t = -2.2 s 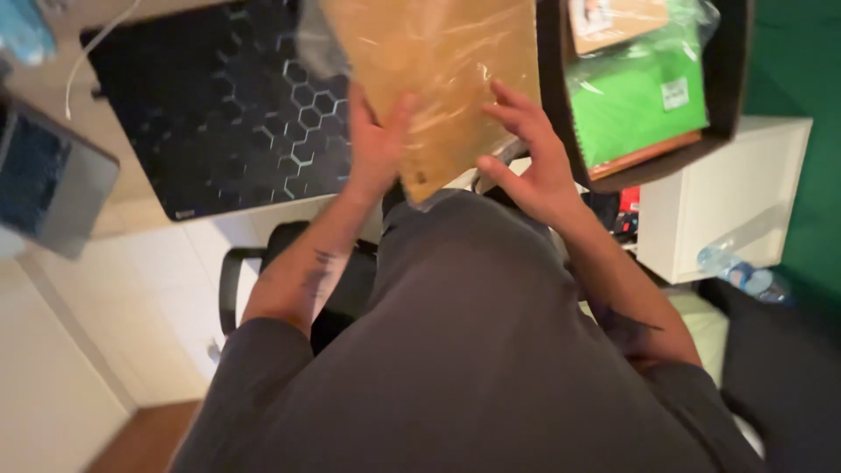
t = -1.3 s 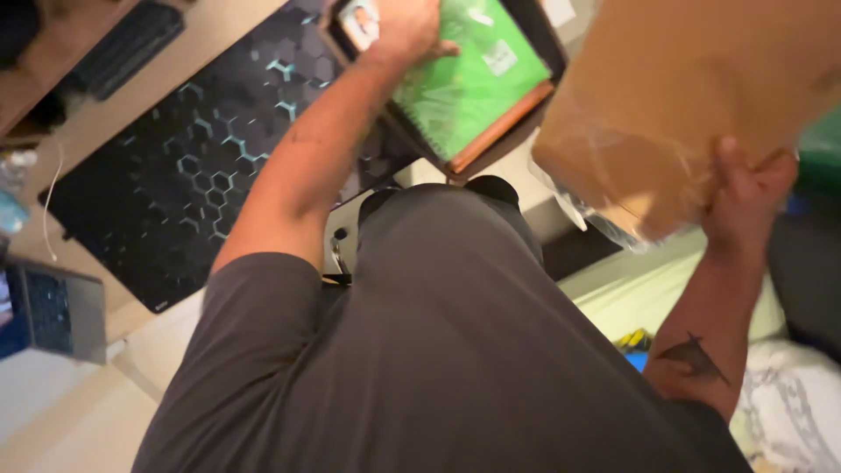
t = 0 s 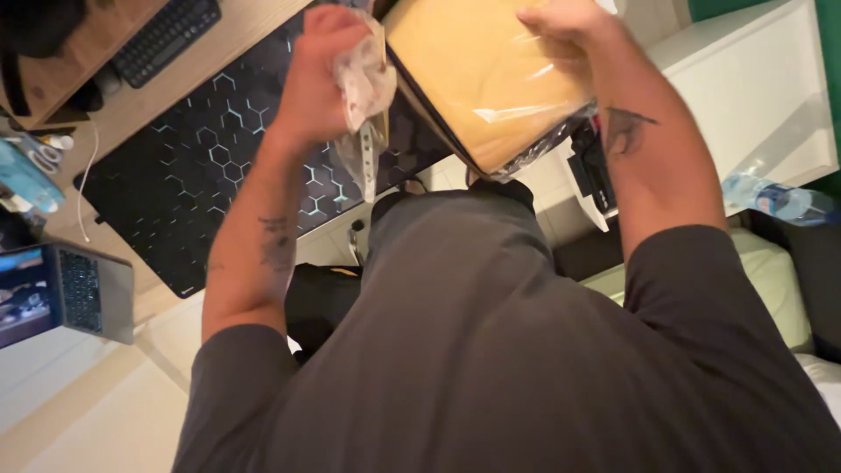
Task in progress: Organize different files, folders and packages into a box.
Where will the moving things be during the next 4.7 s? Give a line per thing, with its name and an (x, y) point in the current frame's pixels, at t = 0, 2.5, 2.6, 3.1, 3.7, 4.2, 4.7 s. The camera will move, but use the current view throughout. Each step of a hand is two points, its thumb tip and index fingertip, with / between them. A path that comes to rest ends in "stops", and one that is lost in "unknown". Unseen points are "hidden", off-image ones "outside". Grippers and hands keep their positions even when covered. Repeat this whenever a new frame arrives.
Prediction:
large tan envelope pack in plastic: (486, 79) (508, 84) (509, 74) (496, 72) stops
small tan packet with picture label: (365, 92) hidden (408, 25) outside stops
right hand: (525, 13)/(538, 27) (480, 104)/(534, 41) (489, 105)/(535, 45) (428, 196)/(421, 187) (305, 288)/(295, 282) (307, 302)/(305, 304) (369, 363)/(371, 363)

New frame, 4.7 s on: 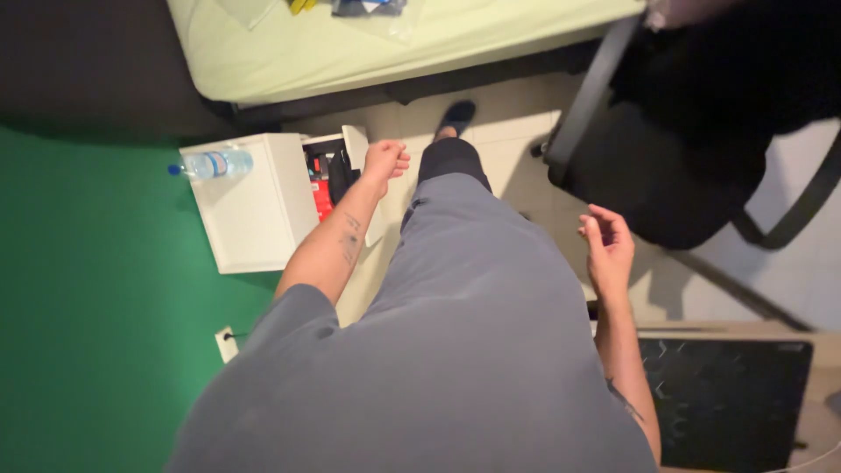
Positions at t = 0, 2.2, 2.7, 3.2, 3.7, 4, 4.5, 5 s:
yellow DOĞA package: (302, 5) hidden outside outside (429, 254) (442, 287) (339, 355) (315, 328)
yellow DOĞA package: hidden hidden outside (221, 20) (393, 265) (392, 288) (237, 308) (167, 310)
yellow DOĞA package: hidden hidden (278, 9) (203, 31) (372, 264) (367, 292) (176, 338) (105, 318)
right hand: (590, 219)/(593, 208) (434, 5)/(440, 5) (430, 3)/outside outside (382, 210)/(395, 218) (386, 249)/(399, 259) (222, 284)/(227, 298) (145, 285)/(154, 297)

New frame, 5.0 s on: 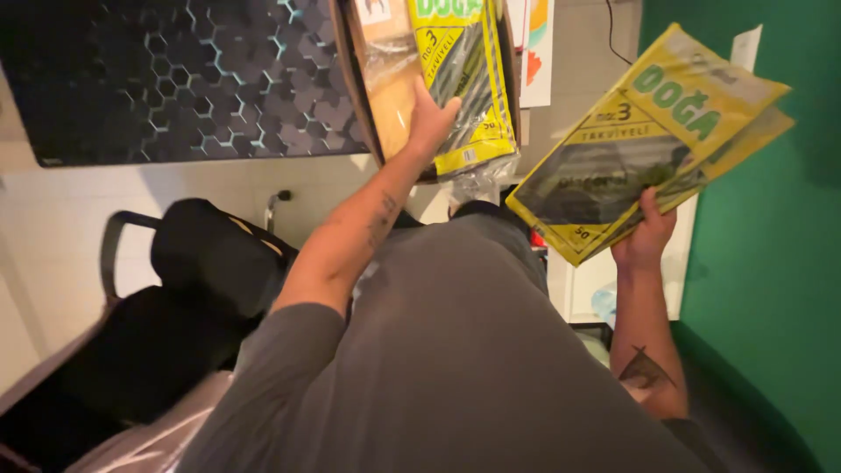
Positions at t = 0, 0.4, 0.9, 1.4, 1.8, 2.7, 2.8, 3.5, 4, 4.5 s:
yellow DOĞA package: (467, 81) (467, 78) (433, 29) hidden hidden hidden hidden hidden hidden hidden
yellow DOĞA package: (637, 145) (603, 130) (501, 99) (466, 84) (432, 54) hidden hidden hidden hidden hidden
yellow DOĞA package: (736, 147) (699, 113) (588, 80) (650, 157) (508, 103) (453, 81) (456, 78) (459, 72) (425, 72) (425, 72)
left hand: (456, 101)/(424, 71) (457, 100)/(416, 59) (479, 88)/(473, 68) (457, 85)/(430, 70) (476, 125)/(457, 90) (489, 54)/(491, 6) (490, 54)/(493, 7) (484, 45)/(475, 20) (344, 165)/(333, 130) (278, 267)/(271, 261)
right hand: (648, 188)/(659, 160) (615, 173)/(619, 148) (580, 110)/(577, 103) (665, 184)/(666, 163) (541, 112)/(532, 100) (461, 94)/(481, 49) (463, 95)/(482, 50) (421, 149)/(474, 76) (424, 193)/(453, 140) (317, 217)/(299, 205)

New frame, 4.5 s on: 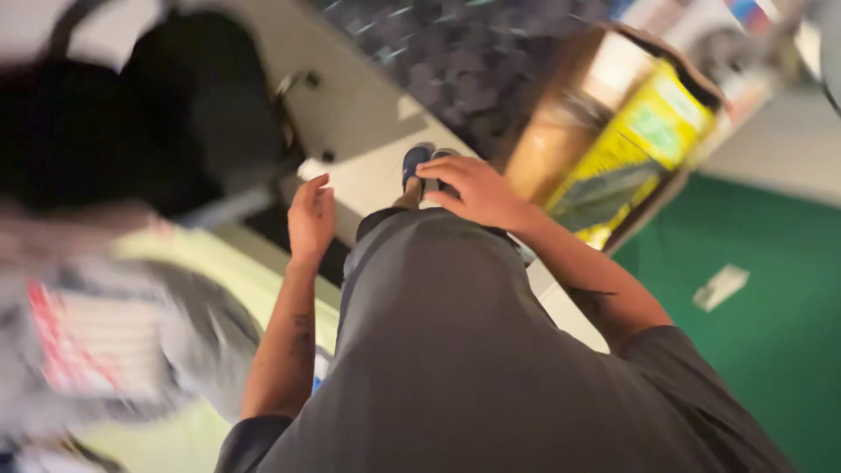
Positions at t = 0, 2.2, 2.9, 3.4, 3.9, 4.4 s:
stack of black plastic bags: hidden (349, 338) (349, 338) (349, 338) (331, 326) (358, 371)
blue folder: hidden hidden (292, 433) (376, 426) (369, 443) (369, 443)
clear punched sheet protector: hidden (285, 395) (298, 296) (329, 282) (276, 306) (289, 377)
small white paper sheet: hidden (334, 339) (334, 339) (334, 339) (320, 335) (330, 369)
right hand: (428, 195)/(421, 171) (305, 386)/(299, 381) (301, 290)/(286, 273) (297, 269)/(290, 265) (269, 275)/(268, 270) (277, 345)/(276, 340)

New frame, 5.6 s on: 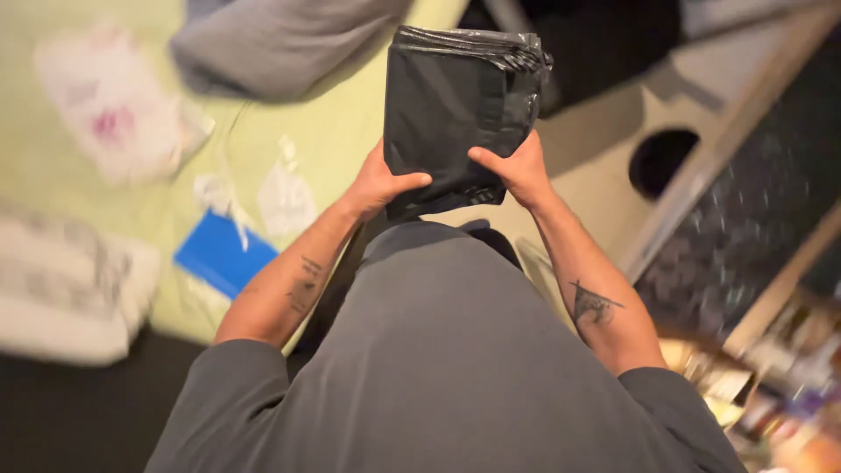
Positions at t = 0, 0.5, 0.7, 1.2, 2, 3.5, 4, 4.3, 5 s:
yellow DOĞA package: hidden (695, 351) (695, 351) (695, 351) (695, 351) (655, 348) (680, 410) (684, 416) (699, 381)
stack of black plastic bags: (460, 121) (679, 237) (694, 267) (681, 345) (679, 337) (813, 291) (728, 364) (646, 319) (702, 325)
left hand: (425, 180)/(418, 128) (620, 225)/(634, 204) (647, 242)/(659, 228) (687, 321)/(700, 336) (671, 309)/(682, 318) (792, 264)/(810, 268) (717, 325)/(715, 338) (652, 297)/(659, 305) (641, 334)/(674, 346)
right hand: (471, 153)/(477, 122) (654, 265)/(660, 247) (652, 289)/(653, 275) (628, 323)/(619, 313) (657, 329)/(694, 355) (640, 327)/(637, 326) (684, 423)/(680, 403) (687, 427)/(683, 405) (685, 382)/(681, 371)

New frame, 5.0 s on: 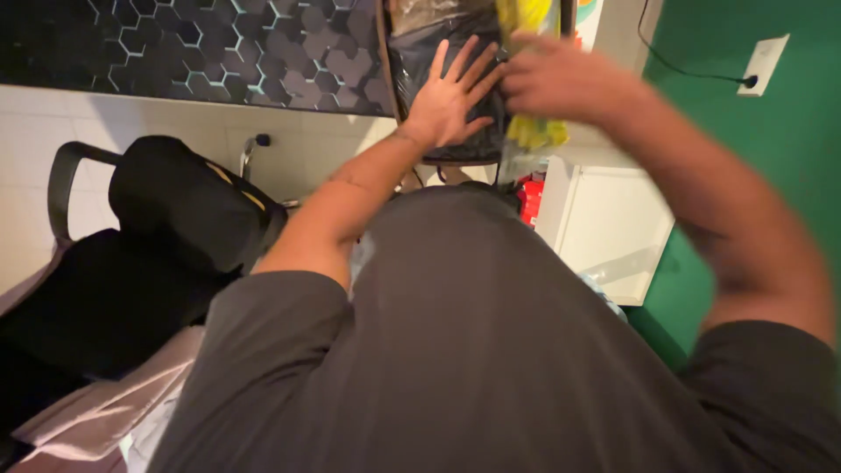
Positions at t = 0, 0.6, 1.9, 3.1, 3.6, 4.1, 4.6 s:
yellow DOĞA package: (535, 72) (499, 62) (510, 59) hidden hidden hidden hidden
stack of black plastic bags: (447, 89) (418, 75) (418, 75) hidden hidden hidden hidden
white Xerox paper package: hidden hidden hidden hidden hidden (398, 426) (383, 437)
left hand: (489, 125)/(500, 68) (469, 127)/(468, 76) (504, 158)/(522, 118) (471, 354)/(469, 348) unknown
right hand: (537, 100)/(522, 103) (478, 57)/(492, 6) (463, 12)/outside (333, 335)/(343, 337) (382, 371)/(386, 364) (391, 450)/(383, 456) (380, 428)/(381, 436)

